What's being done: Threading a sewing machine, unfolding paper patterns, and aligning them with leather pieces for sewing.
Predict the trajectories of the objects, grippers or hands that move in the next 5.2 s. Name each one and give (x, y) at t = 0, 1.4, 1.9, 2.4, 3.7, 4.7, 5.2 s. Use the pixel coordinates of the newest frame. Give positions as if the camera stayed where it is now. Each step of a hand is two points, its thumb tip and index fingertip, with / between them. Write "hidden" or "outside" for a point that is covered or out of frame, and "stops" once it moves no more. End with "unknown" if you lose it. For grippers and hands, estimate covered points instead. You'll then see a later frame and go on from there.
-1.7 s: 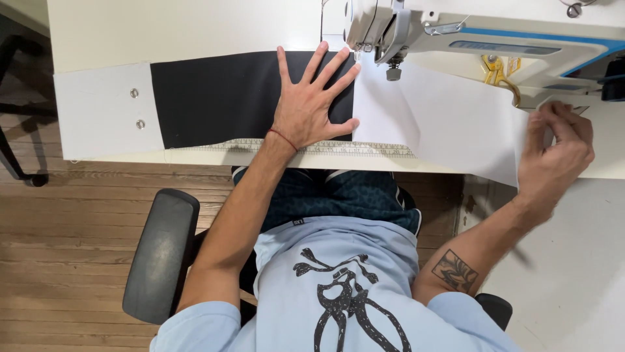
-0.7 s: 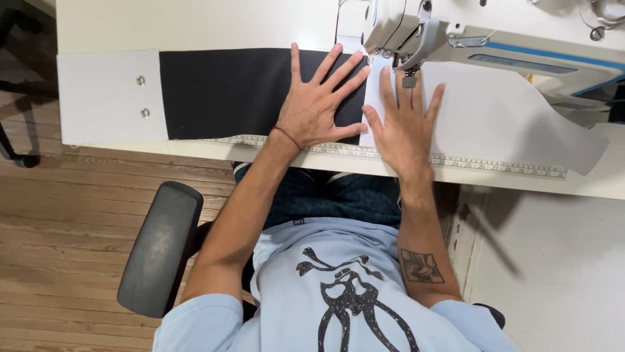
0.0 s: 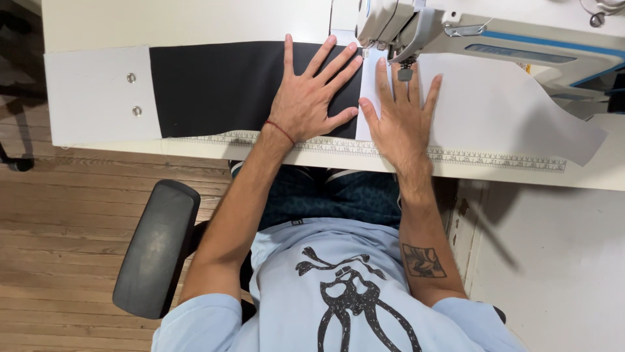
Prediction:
black and white leather strip: (278, 90) (278, 68) (280, 65) (278, 59) (272, 43) (269, 32) (268, 28)
left hand: (362, 110)/(364, 55) (367, 89)/(361, 37) (365, 85)/(360, 35) (367, 62)/(359, 35) (365, 89)/(365, 24) (364, 76)/(361, 18) (363, 69)/(370, 25)
right hand: (361, 99)/(382, 61) (363, 84)/(368, 67) (361, 115)/(359, 84) (355, 122)/(361, 91) (360, 121)/(365, 90) (357, 119)/(367, 79) (356, 117)/(369, 75)

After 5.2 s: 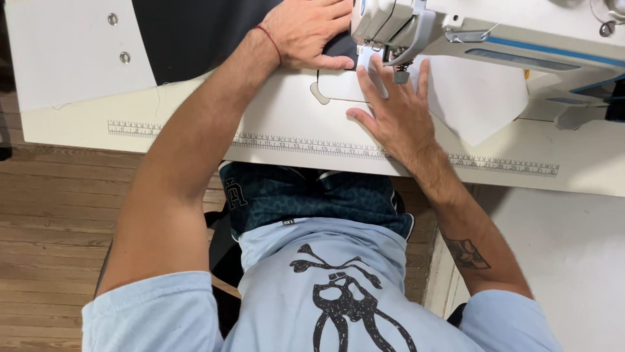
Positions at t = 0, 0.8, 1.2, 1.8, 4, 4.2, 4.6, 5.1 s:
black and white leather strip: (254, 18) (254, 16) (255, 8) (255, 4) (259, 19) (249, 32) (226, 60) (221, 70)
gold-handled scissors: hidden hidden (501, 98) (501, 98) (473, 142) (388, 186) (279, 114) (265, 74)
left hand: (355, 64)/(363, 17) (356, 43)/(353, 22) (356, 39)/(349, 17) (351, 33)/(334, 17) outside unknown
right hand: (347, 115)/(361, 70) (346, 107)/(363, 59) (388, 129)/(396, 89) (515, 137)/(555, 116) (471, 173)/(484, 145) (403, 206)/(393, 196) (308, 128)/(276, 151) (273, 93)/(264, 114)

